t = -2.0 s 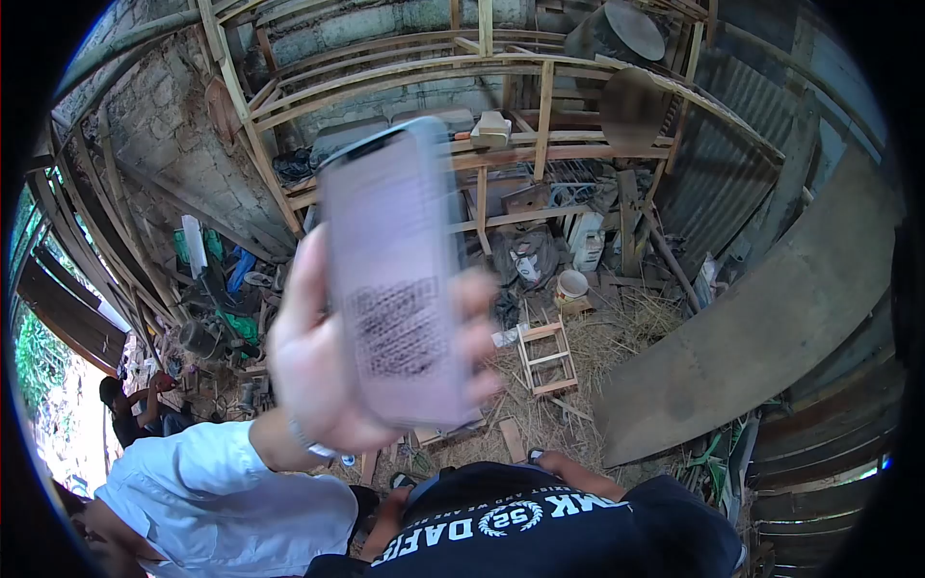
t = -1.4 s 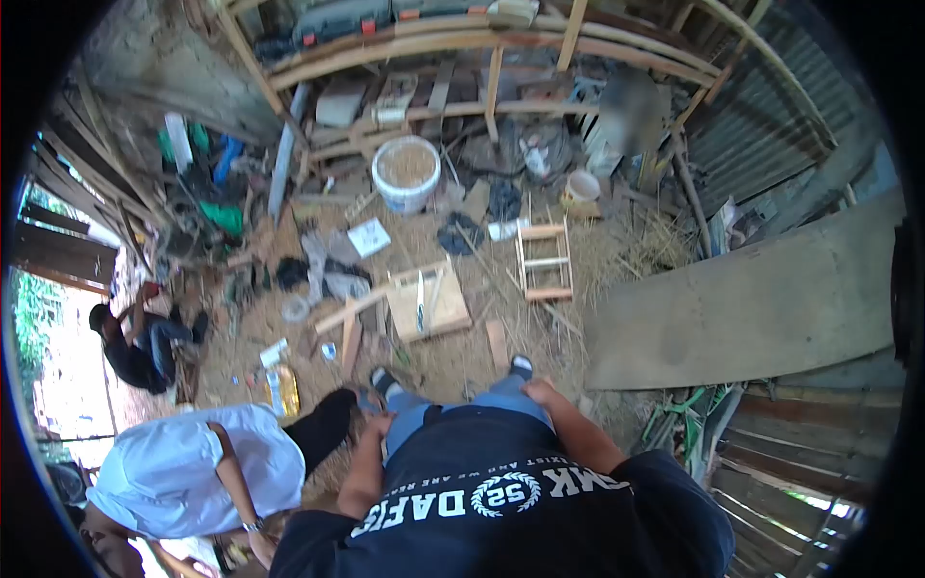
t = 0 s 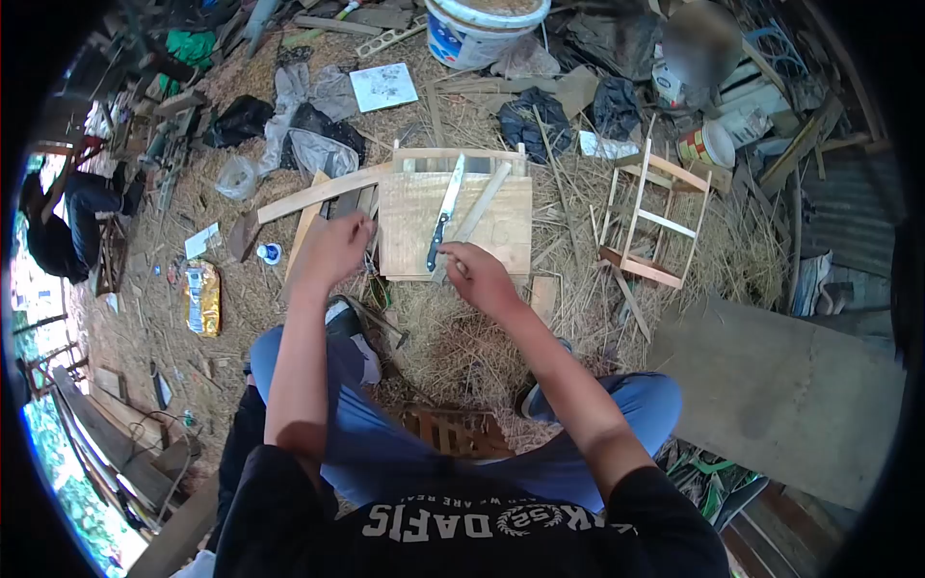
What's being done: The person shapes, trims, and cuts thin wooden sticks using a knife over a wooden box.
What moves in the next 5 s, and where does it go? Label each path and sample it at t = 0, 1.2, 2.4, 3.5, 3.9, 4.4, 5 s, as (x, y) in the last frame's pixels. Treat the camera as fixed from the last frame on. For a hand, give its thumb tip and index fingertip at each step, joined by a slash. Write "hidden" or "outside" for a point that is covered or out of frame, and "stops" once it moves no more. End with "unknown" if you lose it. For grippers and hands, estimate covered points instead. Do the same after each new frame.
black-handled knife: (445, 214) (550, 219) (612, 184) (574, 246) (542, 289) (479, 295) (621, 282)
short flat wooden stick: (476, 217) (476, 217) (323, 256) (423, 204) (421, 228) (417, 248) (480, 211)
left hand: (370, 225)/(365, 224) (386, 316)/(385, 298) (340, 288)/(343, 280) (419, 228)/(417, 218) (417, 255)/(413, 241) (400, 269)/(387, 237) (368, 225)/(347, 206)
right hand: (449, 265)/(445, 250) (552, 266)/(543, 260) (608, 240)/(597, 240) (571, 303)/(565, 301) (531, 346)/(529, 336) (488, 344)/(487, 349) (565, 299)/(568, 305)

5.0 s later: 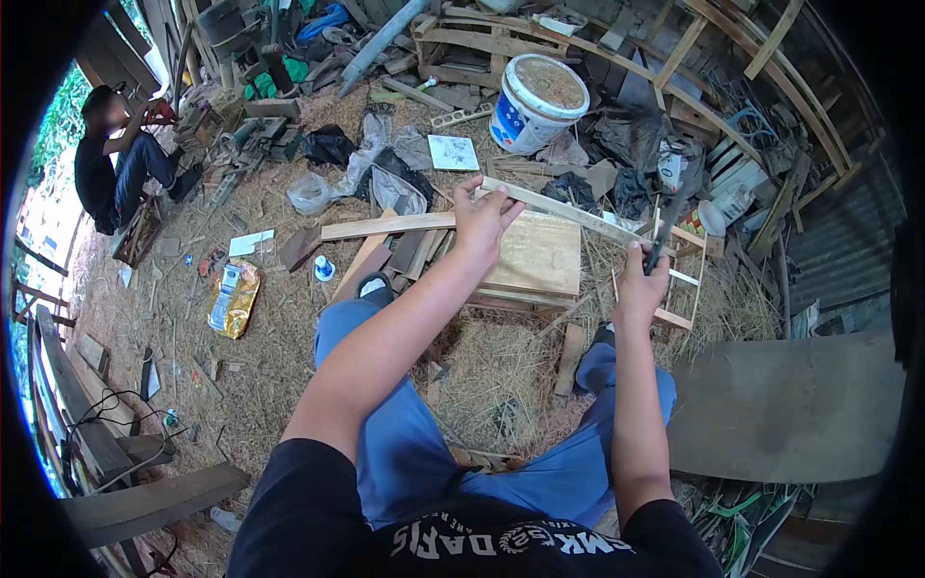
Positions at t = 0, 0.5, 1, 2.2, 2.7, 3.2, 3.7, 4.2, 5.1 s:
black-handled knife: (665, 231) (649, 177) (626, 168) (598, 188) (565, 206) (562, 221) stops
short flat wooden stick: (564, 212) (566, 228) (577, 247) (536, 207) (541, 215) stops
left hand: (504, 190)/(483, 181) (506, 239)/(473, 229) (578, 239)/(580, 229) (536, 195)/(531, 191) (545, 219)/(536, 213) (550, 206)/(545, 198) (542, 214)/(544, 208) stops
right hand: (636, 240)/(636, 249) (633, 207)/(631, 208) (611, 205)/(613, 206) (604, 227)/(594, 236) (573, 243)/(571, 256) (568, 249)/(572, 255) (562, 256)/(568, 258) stops

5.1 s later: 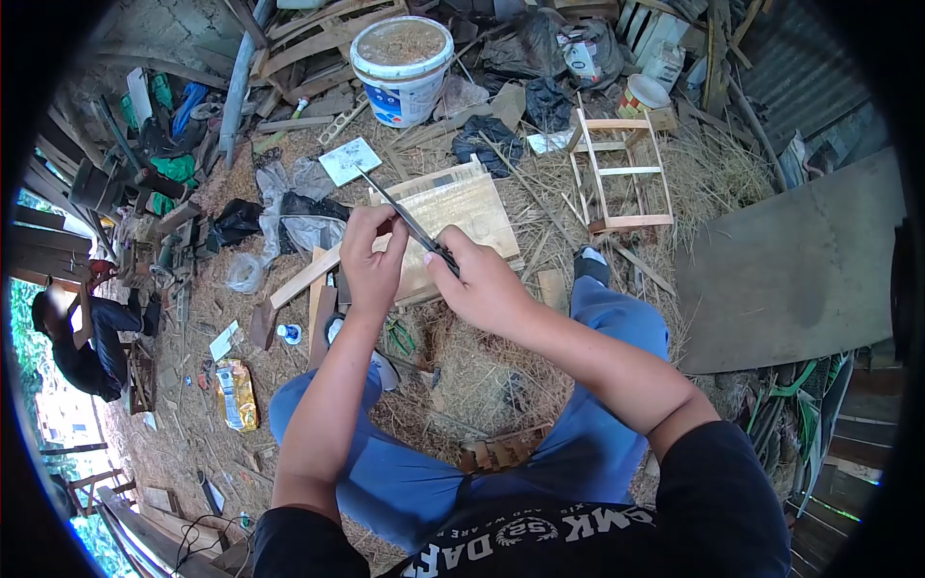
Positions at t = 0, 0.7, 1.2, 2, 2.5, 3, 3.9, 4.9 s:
black-handled knife: (408, 221) (410, 220) (410, 219) (413, 218) (417, 219) (417, 216) (432, 219) (444, 216)
short flat wooden stick: (397, 220) (400, 219) (401, 218) (407, 220) (422, 231) (423, 234) (431, 239) (437, 233)
left hand: (402, 222)/(396, 213) (403, 223)/(398, 215) (404, 224)/(399, 215) (410, 226)/(405, 216) (417, 228)/(412, 218) (399, 231)/(393, 211) (526, 105)/(528, 89) (513, 116)/(519, 113)
right hand: (432, 261)/(447, 253) (433, 261)/(448, 254) (435, 259)/(448, 256) (436, 258)/(450, 253) (441, 254)/(454, 259) (446, 251)/(462, 266) (454, 248)/(464, 263) (460, 247)/(472, 261)

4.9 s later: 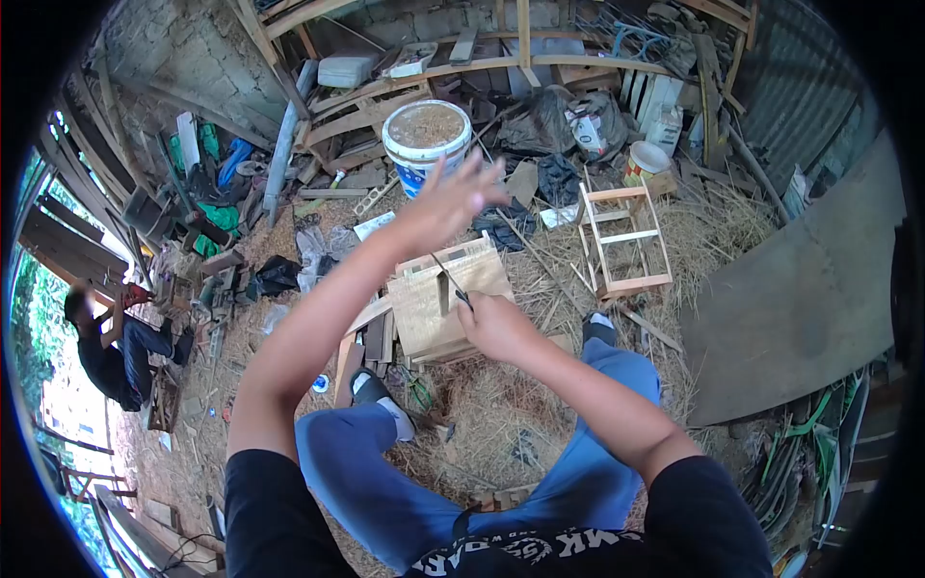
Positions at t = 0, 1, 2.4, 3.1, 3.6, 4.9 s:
black-handled knife: (449, 279) (443, 280) (425, 271) (431, 268) (428, 275) (457, 252)
short flat wooden stick: (444, 292) (438, 294) (434, 292) (435, 282) (431, 287) (424, 291)
left hand: (490, 201)/(503, 197) (487, 213)/(496, 197) (440, 307)/(434, 297) (439, 291)/(433, 293) (436, 293)/(430, 291) (421, 284)/(426, 278)
right hand: (460, 302)/(472, 315) (455, 301)/(467, 316) (448, 303)/(461, 307) (454, 302)/(471, 307) (452, 311)/(468, 312) (476, 282)/(478, 272)

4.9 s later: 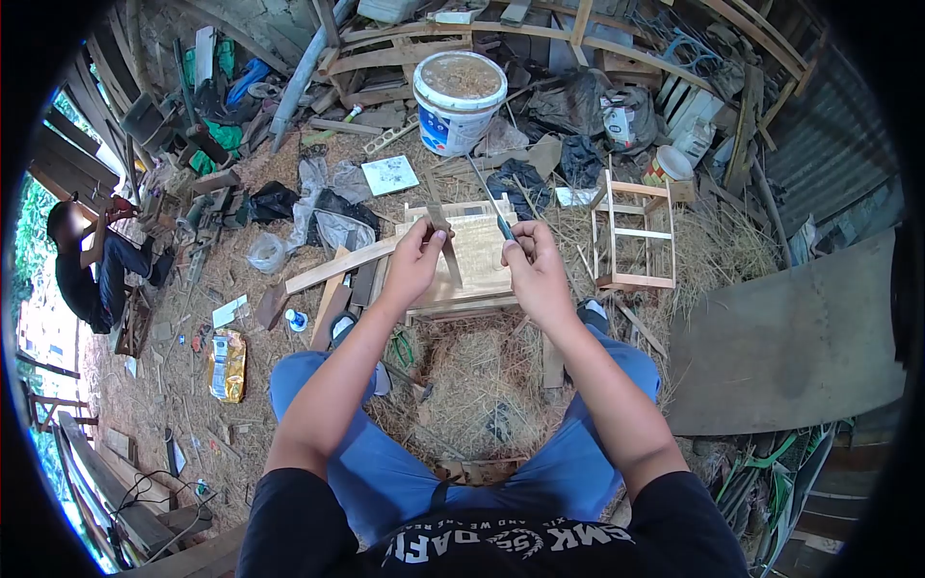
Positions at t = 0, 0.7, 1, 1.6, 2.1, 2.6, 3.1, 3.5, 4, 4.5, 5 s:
black-handled knife: (494, 207) (476, 222) (472, 236) (540, 186) (525, 183) (488, 204) (505, 233) (509, 241) (519, 287) (520, 341) (548, 342)
short flat wooden stick: (444, 241) (405, 258) (410, 254) (485, 258) (449, 240) (435, 257) (442, 253) (442, 262) (470, 314) (500, 397) (504, 385)
left hand: (442, 233)/(448, 229) (379, 224)/(386, 224) (382, 226)/(391, 224) (467, 277)/(471, 245) (453, 243)/(458, 247) (422, 223)/(433, 222) (415, 223)/(411, 218) (404, 238)/(389, 228) (433, 290)/(413, 285) (439, 317)/(428, 288) (445, 335)/(442, 298)
right hand: (509, 243)/(512, 233) (480, 267)/(480, 262) (441, 297)/(463, 288) (509, 242)/(530, 238) (525, 231)/(525, 246) (505, 243)/(504, 258) (494, 277)/(513, 276) (492, 288)/(505, 281) (515, 323)/(523, 318) (529, 369)/(538, 367) (550, 357)/(557, 360)

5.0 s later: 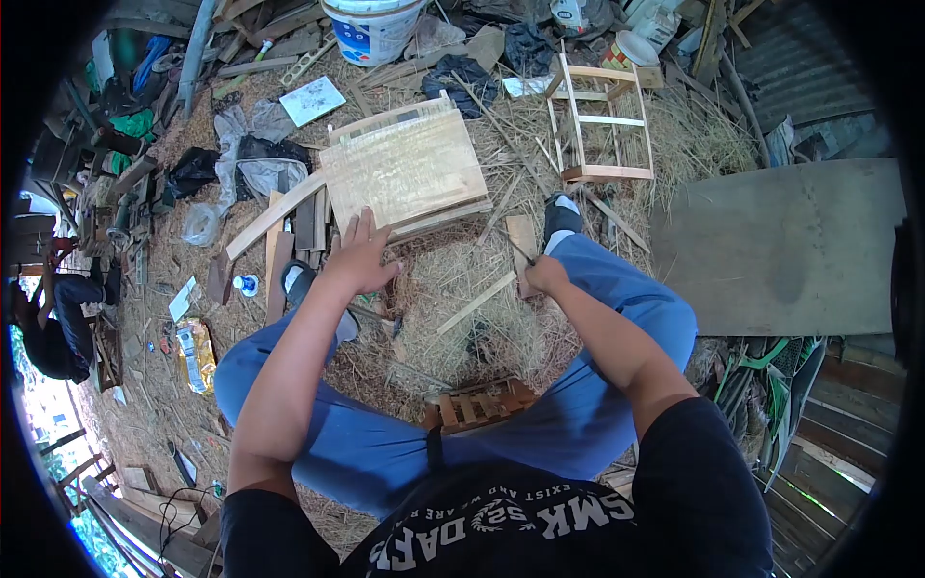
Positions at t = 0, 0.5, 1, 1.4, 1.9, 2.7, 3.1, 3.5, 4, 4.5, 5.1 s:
black-handled knife: (519, 250) (512, 169) (478, 154) (476, 149) (478, 147) (505, 120) (521, 114) (507, 141) (516, 127) (506, 129) (512, 118)
left hand: (396, 268)/(386, 225) (420, 246)/(415, 197) (412, 222)/(413, 170) (413, 229)/(410, 174) (409, 226)/(409, 172) (411, 232)/(413, 185) (417, 244)/(417, 199) (427, 221)/(426, 173) (431, 211)/(427, 172) (430, 205)/(426, 172) (417, 243)/(415, 202)
right hand: (524, 267)/(532, 268) (517, 193)/(517, 193) (489, 172)/(489, 165) (489, 166)/(489, 163) (502, 153)/(499, 154) (516, 144)/(518, 134) (529, 117)/(532, 116) (505, 146)/(504, 123) (522, 144)/(526, 139) (512, 140)/(518, 140) (510, 130)/(514, 129)

